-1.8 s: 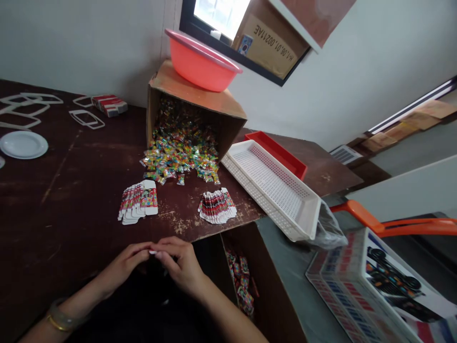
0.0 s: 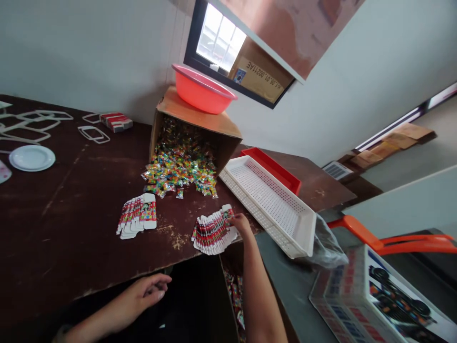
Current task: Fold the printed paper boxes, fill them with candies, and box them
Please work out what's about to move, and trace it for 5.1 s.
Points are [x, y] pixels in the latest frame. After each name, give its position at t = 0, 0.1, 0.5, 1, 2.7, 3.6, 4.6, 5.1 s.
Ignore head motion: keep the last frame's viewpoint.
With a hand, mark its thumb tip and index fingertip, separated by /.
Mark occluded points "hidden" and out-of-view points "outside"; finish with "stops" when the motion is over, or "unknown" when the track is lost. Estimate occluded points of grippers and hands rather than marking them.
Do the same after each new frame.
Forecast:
printed paper candy box: hidden [236, 216] [153, 275] [160, 273] [101, 328] [150, 270] [158, 276] [165, 271]
left hand: [166, 289]/[171, 280] [165, 279]/[172, 268] [164, 270]/[164, 270] [170, 276]/[158, 283] [96, 333]/[105, 316] [155, 270]/[158, 258] [157, 282]/[166, 269] [172, 273]/[185, 263]

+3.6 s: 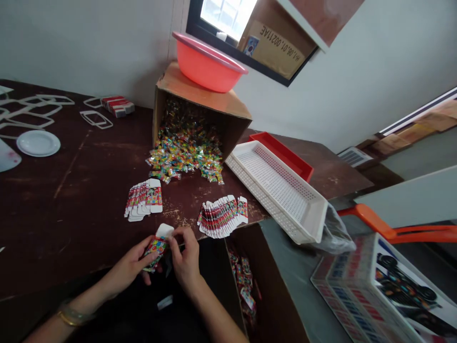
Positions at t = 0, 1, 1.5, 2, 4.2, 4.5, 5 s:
printed paper candy box: [156, 251] [162, 257] [175, 253] hidden hidden hidden hidden
printed paper candy box: hidden hidden hidden hidden [162, 282] [150, 291] [156, 289]
left hand: [162, 250]/[165, 239] [164, 261]/[173, 250] [178, 254]/[191, 245] [156, 245]/[165, 241] [158, 280]/[169, 268] [155, 283]/[164, 278] [156, 280]/[173, 272]
right hand: [167, 240]/[164, 234] [168, 249]/[164, 243] [181, 258]/[174, 243] [233, 251]/[231, 244] [163, 289]/[158, 282] [154, 274]/[148, 284] [159, 268]/[152, 277]

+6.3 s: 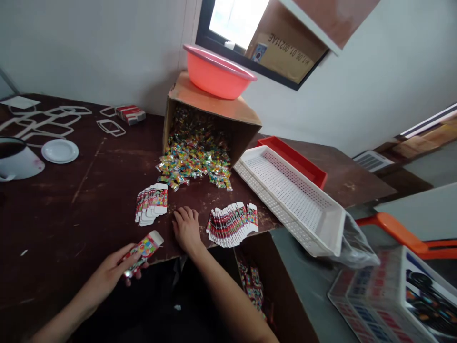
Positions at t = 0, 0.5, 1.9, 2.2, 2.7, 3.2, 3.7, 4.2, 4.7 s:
printed paper candy box: [141, 254] [141, 253] [162, 264] [169, 266] [168, 264] [209, 279] hidden hidden hidden
printed paper candy box: hidden hidden hidden hidden [165, 199] [165, 199] [171, 206] [184, 214] [164, 260]
left hand: [144, 252]/[145, 254] [148, 249]/[151, 246] [165, 249]/[170, 256] [163, 261]/[168, 256] [170, 258]/[176, 257] [184, 255]/[190, 250] [160, 239]/[167, 224] [162, 234]/[162, 215] [169, 271]/[172, 263]
right hand: [174, 219]/[174, 209] [168, 240]/[175, 219] [176, 253]/[174, 239] [172, 268]/[166, 253] [175, 256]/[168, 248] [223, 262]/[214, 257] [169, 220]/[172, 201] [187, 219]/[188, 207] [165, 263]/[168, 257]

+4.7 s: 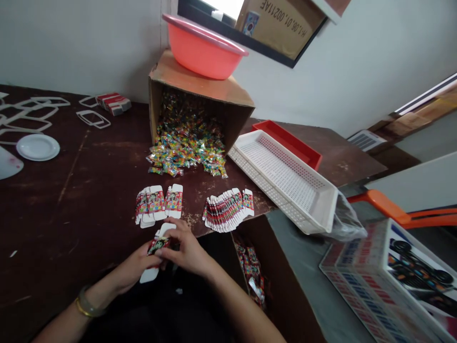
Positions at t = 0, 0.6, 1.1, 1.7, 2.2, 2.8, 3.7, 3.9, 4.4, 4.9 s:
printed paper candy box: [157, 251] [174, 267] [157, 293] [151, 284] [144, 273] [150, 231] [157, 255] [157, 259] [151, 261] [158, 262]
left hand: [165, 260]/[168, 252] [169, 268]/[170, 251] [162, 264]/[164, 248] [147, 278]/[157, 253] [146, 283]/[154, 263] [153, 232]/[154, 223] [157, 237]/[170, 248] [161, 240]/[171, 250] [160, 244]/[169, 249] [162, 249]/[173, 243]
right hand: [160, 253]/[163, 247] [187, 252]/[188, 254] [161, 278]/[157, 273] [152, 268]/[149, 267] [186, 202]/[184, 200] [172, 208]/[168, 202] [169, 241]/[167, 230] [168, 247]/[166, 235] [158, 251]/[151, 246] [169, 252]/[162, 242]

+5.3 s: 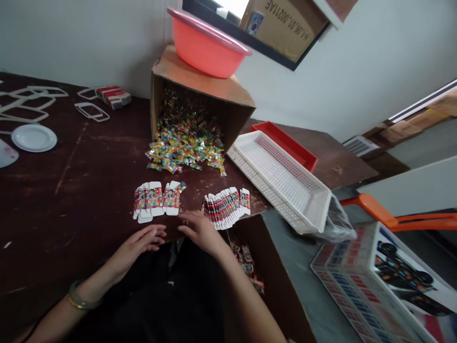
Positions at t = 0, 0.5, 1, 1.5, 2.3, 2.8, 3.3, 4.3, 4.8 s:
printed paper candy box: hidden [147, 239] [159, 262] [165, 275] [155, 285] [150, 291] [149, 277] [147, 252] [140, 252]
printed paper candy box: [171, 198] [171, 198] [171, 198] [171, 198] [171, 198] [171, 198] [161, 226] hidden hidden
left hand: [157, 229]/[164, 228] [156, 234]/[161, 233] [171, 264]/[167, 264] [163, 268]/[169, 252] [155, 278]/[166, 257] [153, 283]/[164, 251] unknown
right hand: [183, 232]/[182, 217] [152, 255]/[148, 247] [160, 258]/[165, 256] [181, 253]/[180, 258] [155, 271]/[150, 268] [155, 287]/[148, 278] [172, 234]/[179, 213] [161, 239]/[161, 234] [154, 244]/[149, 236]

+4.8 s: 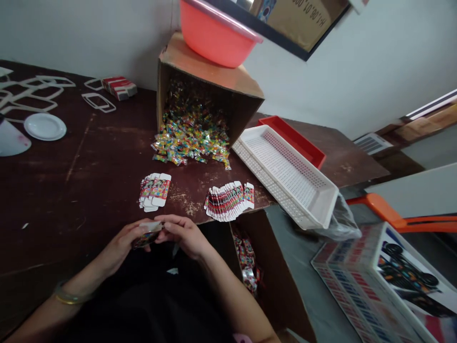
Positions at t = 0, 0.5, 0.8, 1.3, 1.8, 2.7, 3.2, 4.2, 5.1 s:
printed paper candy box: [147, 235] [155, 232] [149, 233] [155, 240] [257, 238] hidden hidden hidden hidden
printed paper candy box: hidden hidden hidden hidden [163, 229] [155, 253] [163, 251] [147, 282] hidden
right hand: [161, 228]/[155, 222] [157, 228]/[152, 223] [150, 236]/[143, 222] [162, 236]/[160, 224] [263, 234]/[260, 231] [165, 246]/[163, 234] [172, 243]/[173, 244] [154, 262]/[145, 260] [176, 166]/[171, 159]

